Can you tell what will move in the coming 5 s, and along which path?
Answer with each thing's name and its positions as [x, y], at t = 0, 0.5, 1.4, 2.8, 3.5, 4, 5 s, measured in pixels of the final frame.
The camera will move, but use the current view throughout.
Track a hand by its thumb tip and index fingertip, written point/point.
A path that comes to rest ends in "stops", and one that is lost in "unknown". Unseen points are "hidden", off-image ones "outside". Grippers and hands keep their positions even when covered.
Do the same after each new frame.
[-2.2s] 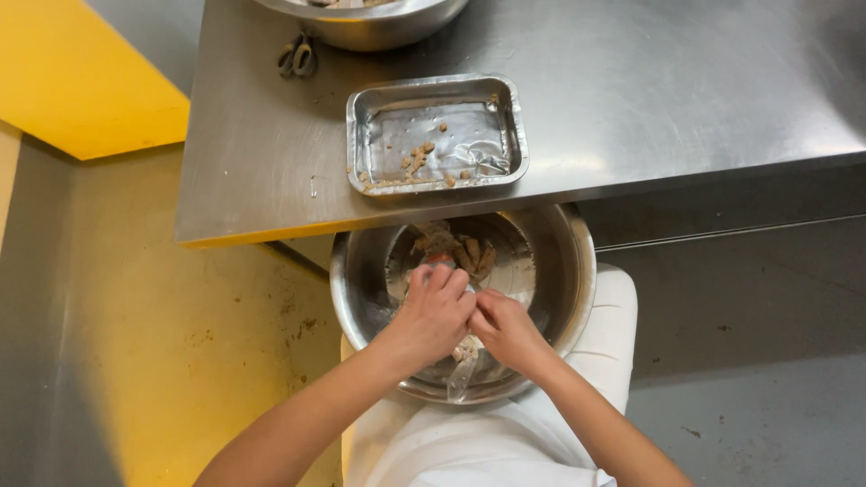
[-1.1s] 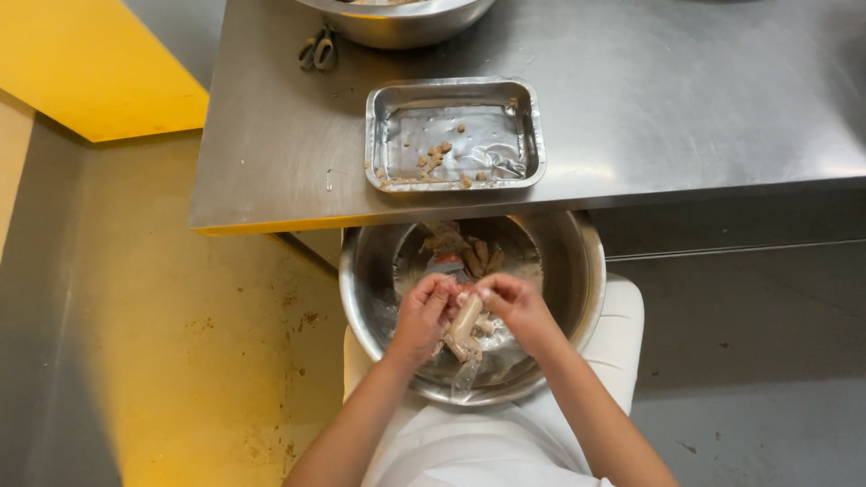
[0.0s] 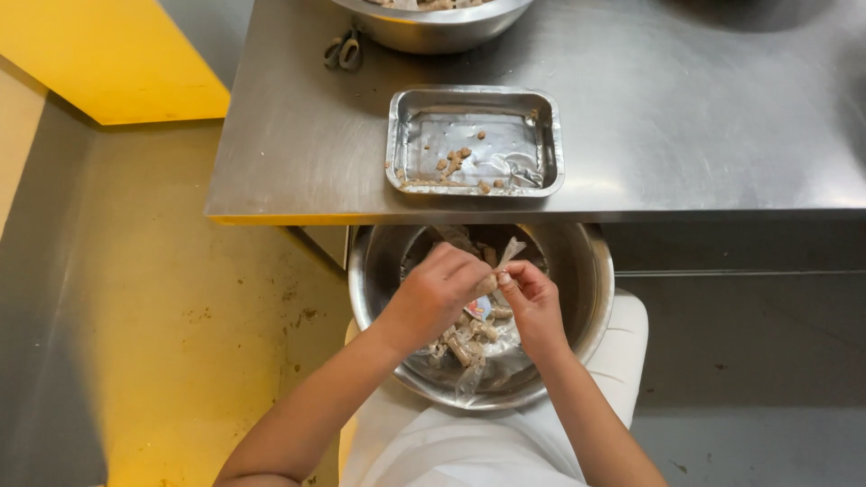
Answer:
white cloth with red print: [476, 307] [476, 307] [476, 307] [443, 299] [471, 296] stops
small sausage in clear casing: [487, 283] [495, 304] [488, 326] hidden hidden hidden hidden
small sausage in clear casing: hidden hidden hidden hidden [480, 325] [492, 320] [567, 313]
left hand: [491, 278]/[493, 273] [411, 216]/[417, 214] [481, 326]/[485, 322] [458, 327]/[470, 316] [468, 254]/[474, 252] [464, 283]/[469, 261] [400, 212]/[428, 172]
right hand: [500, 273]/[496, 272] [516, 303]/[515, 296] [485, 325]/[481, 322] [479, 256]/[473, 241] [478, 278]/[467, 283] [491, 313]/[482, 326] [574, 308]/[565, 317]

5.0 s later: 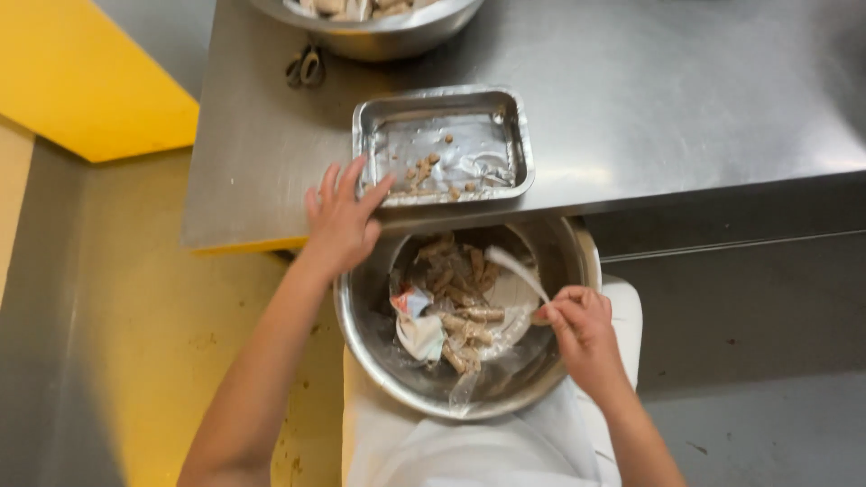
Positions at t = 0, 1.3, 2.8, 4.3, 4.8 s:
white cloth with red print: [418, 326] [418, 326] [422, 328] [387, 295] [387, 295]
small sausage in clear casing: [543, 315] [476, 320] [473, 362] hidden hidden
small sausage in clear casing: hidden hidden hidden [503, 274] [474, 348]
left hand: [367, 226]/[392, 182] [472, 317]/[474, 308] [431, 298]/[432, 288] [470, 315]/[466, 305] [449, 257]/[461, 278]
right hand: [549, 309]/[541, 319] [485, 317]/[483, 312] [467, 332]/[459, 333] [506, 273]/[501, 269] [477, 313]/[469, 326]

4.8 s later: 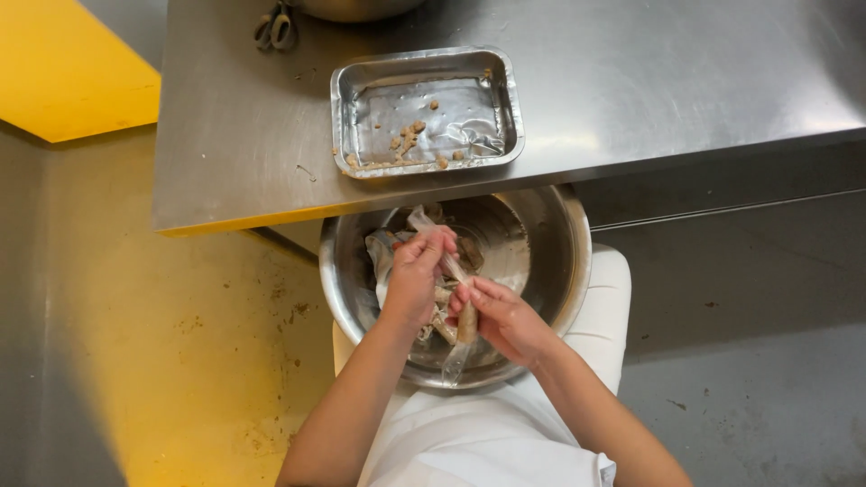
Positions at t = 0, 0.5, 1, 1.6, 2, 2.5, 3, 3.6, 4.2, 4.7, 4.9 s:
small metal pin: [306, 172] [306, 172] [306, 172] [306, 172] [306, 172] [306, 174] hidden hidden [286, 184] stops
small sausage in clear casing: [467, 321] [464, 300] [451, 289] [456, 310] [461, 299] [453, 304] [440, 293] [458, 301] [459, 283] [460, 299] [461, 309]
left hand: [438, 229]/[451, 251] [448, 281]/[464, 256] [447, 267]/[459, 290] [298, 190]/[303, 166] [297, 222]/[280, 175] [296, 193]/[307, 170] [403, 263]/[410, 262] [318, 169]/[325, 172] [465, 296]/[473, 301] [458, 301]/[459, 294] [455, 314]/[455, 312]
right hand: [469, 286]/[461, 299] [462, 290]/[458, 306] [460, 296]/[448, 307] [451, 305]/[447, 319] [455, 294]/[448, 300] [449, 301]/[444, 308] [458, 269]/[451, 269] [472, 270]/[463, 273] [480, 268]/[475, 268] [463, 296]/[456, 292] [466, 304]/[461, 293]

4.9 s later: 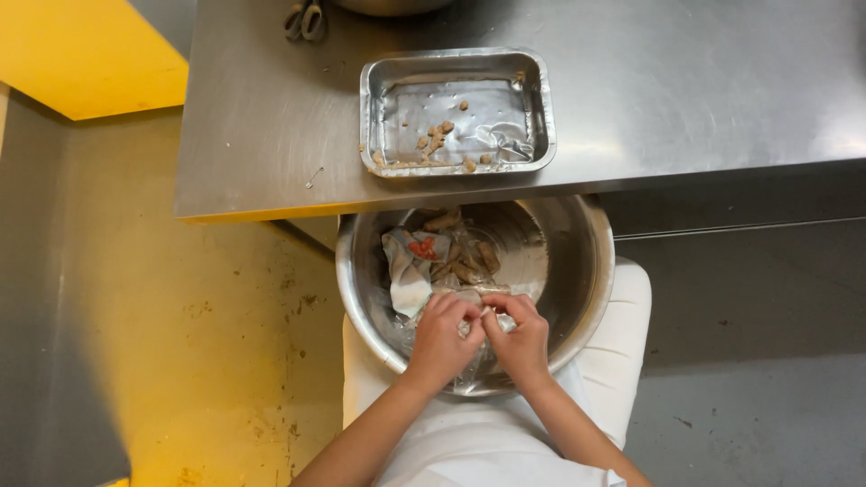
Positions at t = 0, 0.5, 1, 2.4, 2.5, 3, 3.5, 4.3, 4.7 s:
small sausage in clear casing: [483, 317] [476, 336] [484, 340] [422, 6] hidden hidden hidden hidden hidden
small sausage in clear casing: hidden hidden hidden [482, 263] [494, 263] [485, 334] [485, 310] [570, 301] [481, 283]
left hand: [477, 322]/[478, 320] [473, 334]/[478, 329] [464, 297]/[468, 295] [450, 249]/[450, 226] [478, 272]/[471, 254] [444, 218]/[455, 242] [477, 303]/[489, 274] [390, 198]/[412, 139] [481, 286]/[491, 308]
right hand: [489, 312]/[484, 301] [479, 337]/[481, 334] [473, 313]/[465, 319] [491, 252]/[487, 249] [503, 252]/[499, 250] [482, 300]/[473, 307] [480, 291]/[474, 308] [569, 287]/[562, 295] [468, 276]/[468, 274]

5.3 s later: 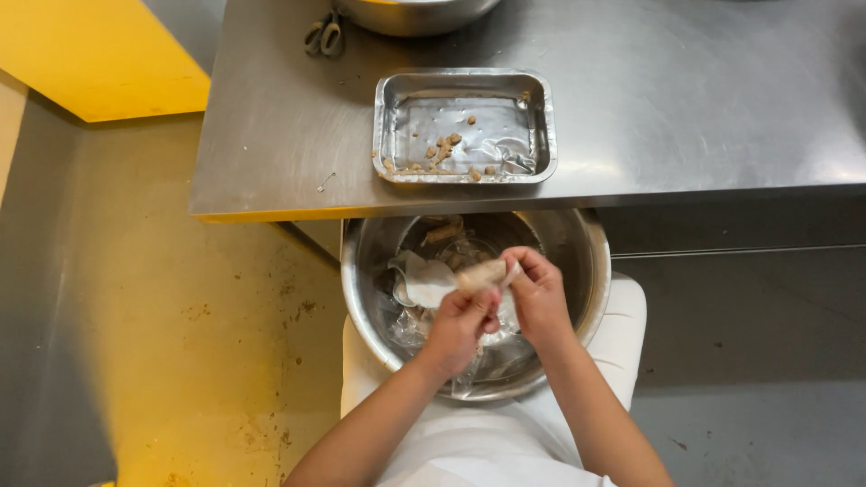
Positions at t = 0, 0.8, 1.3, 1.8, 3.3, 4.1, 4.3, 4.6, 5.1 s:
white cloth with red print: [424, 281] [424, 281] [424, 281] [424, 281] [424, 281] [424, 279] [407, 270] stops
small metal pin: [326, 181] [402, 214] [462, 240] hidden [343, 176] stops
small sausage in clear casing: [480, 276] [464, 295] [473, 285] [491, 297] [494, 346] [446, 309] [456, 315] [418, 41] hidden
left hand: [492, 289]/[496, 304] [373, 202]/[364, 192] [453, 251]/[456, 243] [342, 170]/[335, 155] [457, 278]/[455, 268] [420, 288]/[417, 282] [457, 332]/[461, 299] [405, 174]/[399, 124] [461, 251]/[475, 265]
right hand: [506, 255]/[500, 261] [486, 285]/[480, 281] [494, 262]/[490, 261] [515, 285]/[513, 280] [489, 314]/[480, 320] [453, 314]/[451, 318] [479, 281]/[470, 271] [464, 306]/[466, 302] [475, 298]/[462, 301]

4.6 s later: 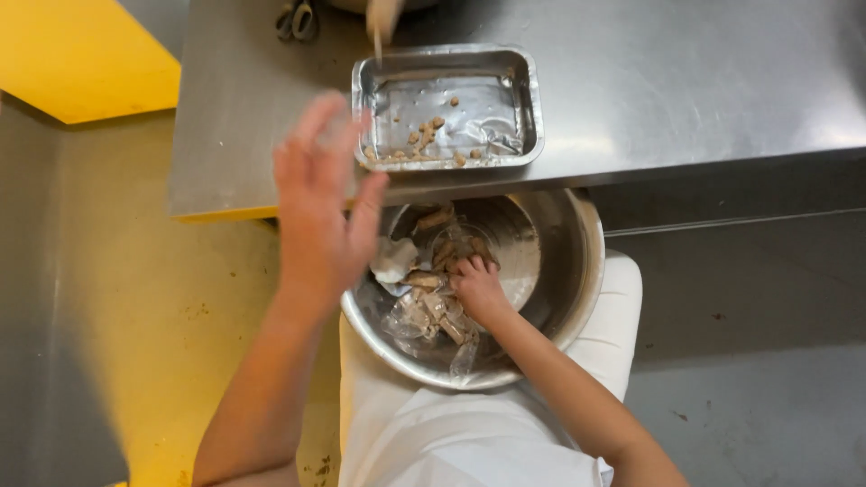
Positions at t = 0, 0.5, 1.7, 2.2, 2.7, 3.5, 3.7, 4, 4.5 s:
small sausage in clear casing: hidden [465, 322] [587, 295] [469, 287] [449, 321] [469, 272] [474, 282] [473, 289] [471, 303]
left hand: [380, 162]/[369, 109] [450, 238]/[465, 252] [400, 155]/[407, 154] [484, 294]/[494, 303] [381, 206]/[378, 195] [462, 272]/[460, 274] [347, 175]/[358, 172] [401, 225]/[402, 204] [465, 306]/[463, 304]
right hand: [459, 293]/[460, 288] [466, 285]/[453, 289] [597, 291]/[580, 308] [467, 281]/[465, 278] [460, 305]/[458, 301] [478, 260]/[476, 259] [501, 270]/[496, 268] [498, 287]/[496, 281] [479, 300]/[479, 291]

